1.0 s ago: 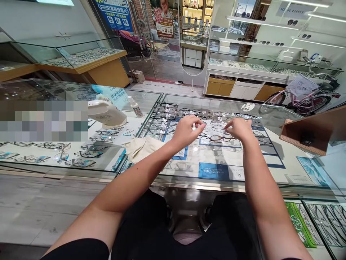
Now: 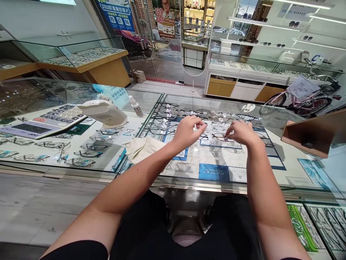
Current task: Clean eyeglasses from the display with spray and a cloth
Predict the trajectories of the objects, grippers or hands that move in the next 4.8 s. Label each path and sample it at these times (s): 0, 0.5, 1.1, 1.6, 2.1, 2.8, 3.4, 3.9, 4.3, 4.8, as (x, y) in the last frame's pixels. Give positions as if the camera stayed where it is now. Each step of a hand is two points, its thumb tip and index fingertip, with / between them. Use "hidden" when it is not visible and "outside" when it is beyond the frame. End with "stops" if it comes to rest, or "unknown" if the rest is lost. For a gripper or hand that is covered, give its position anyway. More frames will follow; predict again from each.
thin metal-framed eyeglasses: (222, 137) (221, 135) (223, 126) (204, 120) (205, 120) (215, 115) (229, 110) (211, 118) (211, 116) (216, 117)
left hand: (205, 126)/(203, 130) (205, 126)/(202, 130) (205, 125)/(203, 130) (207, 121)/(201, 121) (206, 121)/(202, 124) (197, 117)/(194, 121) (196, 112)/(187, 120) (206, 123)/(206, 115) (188, 110)/(195, 108) (202, 116)/(201, 117)
right hand: (229, 136)/(226, 138) (226, 132)/(224, 135) (228, 123)/(223, 126) (207, 124)/(201, 117) (208, 121)/(208, 120) (218, 115)/(217, 115) (231, 110)/(231, 110) (211, 123)/(213, 123) (216, 123)/(219, 125) (216, 119)/(218, 120)

